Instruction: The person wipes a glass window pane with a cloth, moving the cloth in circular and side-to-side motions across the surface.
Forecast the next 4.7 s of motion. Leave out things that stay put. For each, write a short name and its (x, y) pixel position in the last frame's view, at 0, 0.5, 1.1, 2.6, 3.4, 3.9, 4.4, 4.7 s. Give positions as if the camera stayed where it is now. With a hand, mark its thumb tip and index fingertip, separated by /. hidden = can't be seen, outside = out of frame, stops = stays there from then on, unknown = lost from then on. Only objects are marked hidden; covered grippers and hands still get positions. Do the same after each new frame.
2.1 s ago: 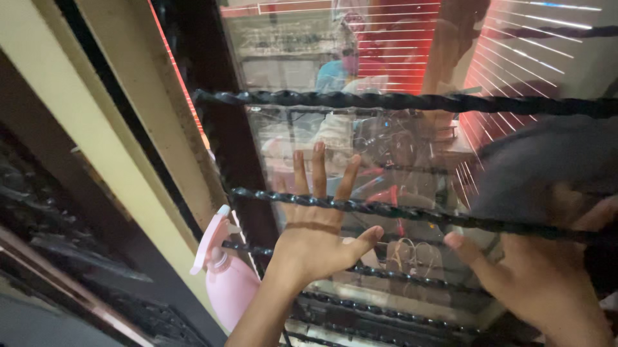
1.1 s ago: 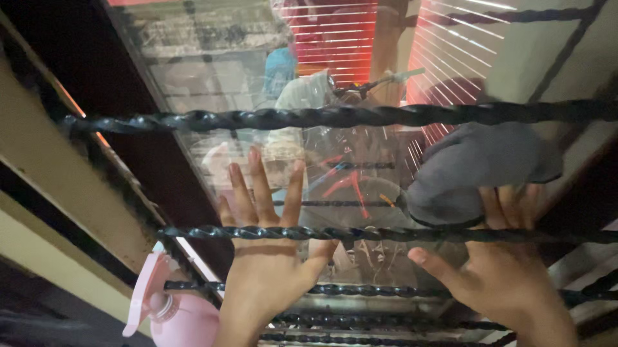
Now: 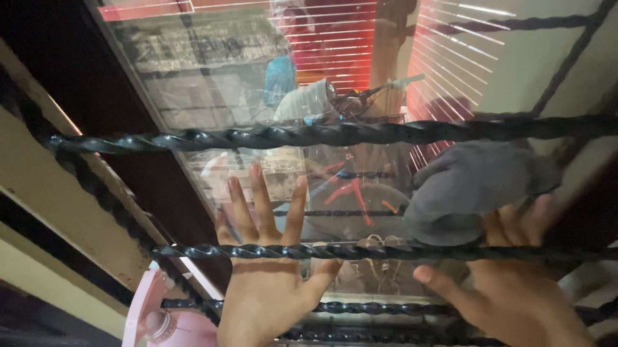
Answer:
gray and yellow cleaning cloth: (478, 183) (512, 177) (522, 184) (528, 182) (498, 178) (507, 177) (524, 174) (522, 172)
right hand: (422, 277)/(445, 224) (439, 278)/(495, 316) (448, 269)/(486, 269) (452, 252)/(467, 239) (430, 277)/(463, 230) (443, 257)/(464, 252) (443, 266)/(465, 214) (446, 257)/(469, 237)

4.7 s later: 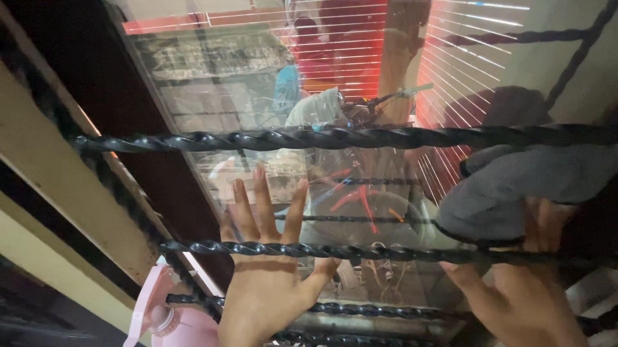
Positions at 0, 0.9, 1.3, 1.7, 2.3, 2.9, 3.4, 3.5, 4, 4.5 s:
gray and yellow cleaning cloth: (521, 183) (471, 190) (464, 192) (473, 179) (550, 81) (313, 181) (347, 168) (314, 196) (326, 186) (503, 66)
left hand: (336, 264)/(302, 183) (336, 262)/(299, 182) (334, 264)/(297, 184) (335, 253)/(298, 181) (318, 248)/(283, 180) (302, 244)/(225, 194) (310, 243)/(219, 189) (309, 242)/(224, 190) (306, 237)/(220, 188) (331, 142)/(284, 84)
right hand: (446, 265)/(469, 247) (446, 273)/(473, 274) (416, 283)/(450, 229) (417, 272)/(446, 206) (413, 166)/(469, 97) (330, 262)/(315, 209) (365, 213)/(368, 157) (343, 256)/(325, 191) (350, 210)/(357, 208) (407, 145)/(448, 89)

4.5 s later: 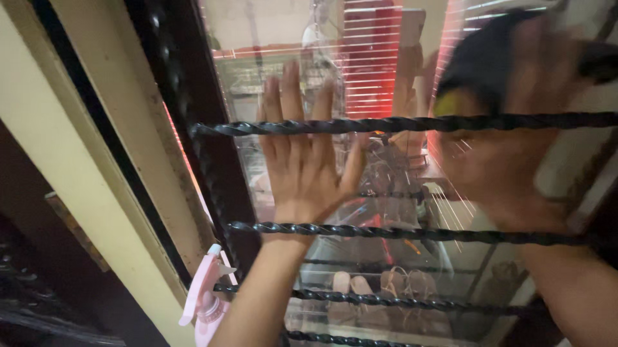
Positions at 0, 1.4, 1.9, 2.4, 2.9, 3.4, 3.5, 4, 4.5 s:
gray and yellow cleaning cloth: (507, 63) (516, 73) (477, 89) (461, 107) (537, 74) (506, 83) (509, 82) (501, 85) (502, 90)
left hand: (362, 132)/(325, 78) (331, 117)/(325, 66) (330, 121)/(325, 69) (336, 120)/(325, 72) (324, 122)/(324, 70) (326, 121)/(326, 69) (326, 119)/(325, 70) (329, 119)/(324, 66) (330, 123)/(325, 67)
right hand: (429, 140)/(462, 88) (477, 130)/(482, 100) (450, 134)/(448, 122) (442, 157)/(435, 134) (506, 120)/(518, 88) (461, 122)/(459, 102) (461, 120)/(460, 100) (455, 127)/(456, 108) (449, 132)/(461, 107)

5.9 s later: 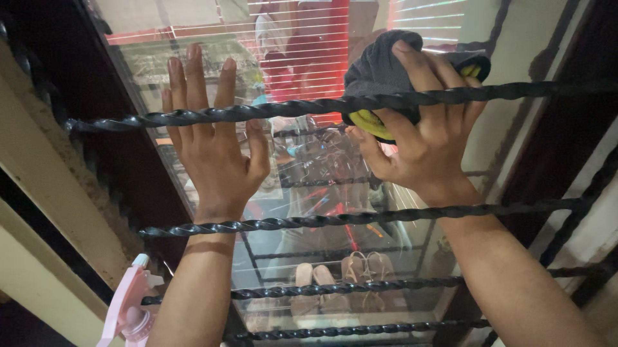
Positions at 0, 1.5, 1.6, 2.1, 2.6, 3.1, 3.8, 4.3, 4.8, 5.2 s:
gray and yellow cleaning cloth: (401, 82) (426, 63) (429, 58) (386, 82) (375, 78) (409, 56) (459, 44) (427, 52) (411, 52) (445, 37)
left hand: (251, 116)/(231, 65) (292, 146)/(260, 83) (287, 143)/(264, 81) (284, 129)/(272, 70) (279, 132)/(268, 73) (267, 129)/(250, 68) (268, 130)/(252, 71) (268, 133)/(252, 74) (266, 127)/(253, 74) (260, 129)/(251, 76)
right hand: (356, 130)/(367, 105) (382, 103)/(381, 87) (386, 95)/(385, 78) (358, 121)/(356, 111) (360, 110)/(357, 106) (381, 95)/(375, 85) (409, 77)/(424, 59) (382, 96)/(386, 86) (384, 95)/(374, 84) (397, 79)/(402, 66)

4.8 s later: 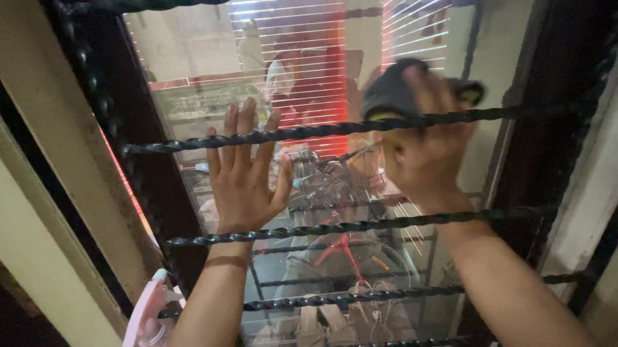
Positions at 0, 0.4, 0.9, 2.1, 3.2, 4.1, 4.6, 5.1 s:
gray and yellow cleaning cloth: (410, 96) (438, 86) (440, 86) (411, 99) (397, 101) (422, 100) (434, 98) (434, 103)
left hand: (285, 157)/(277, 113) (280, 158)/(275, 115) (277, 162)/(268, 117) (277, 167)/(271, 122) (278, 168)/(273, 124) (277, 166)/(275, 122) (267, 156)/(259, 115) (262, 155)/(249, 113)
right hand: (388, 131)/(380, 122) (399, 118)/(403, 108) (401, 114)/(400, 104) (388, 125)/(387, 118) (378, 130)/(373, 129) (381, 141)/(381, 124) (396, 131)/(395, 121) (401, 142)/(402, 118)

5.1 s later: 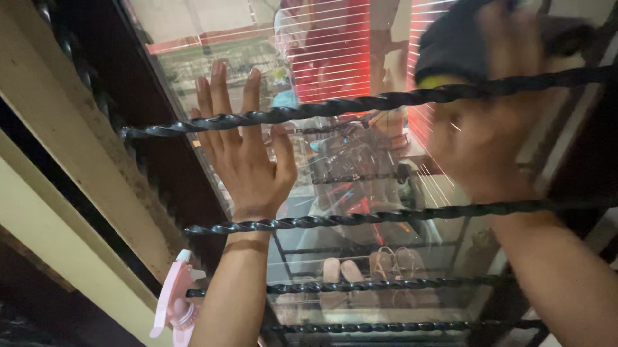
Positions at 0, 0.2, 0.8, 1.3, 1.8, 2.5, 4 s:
gray and yellow cleaning cloth: (483, 46) (443, 55) (453, 59) (435, 69) (428, 74) (553, 17) (445, 34)
left hand: (274, 125)/(255, 75) (272, 122)/(254, 72) (271, 129)/(258, 77) (271, 129)/(254, 76) (273, 129)/(254, 80) (274, 134)/(255, 79) (296, 143)/(290, 93)
right hand: (437, 99)/(440, 68) (410, 99)/(413, 91) (423, 104)/(416, 89) (406, 113)/(398, 116) (412, 116)/(407, 112) (508, 67)/(513, 45) (419, 72)/(414, 40)

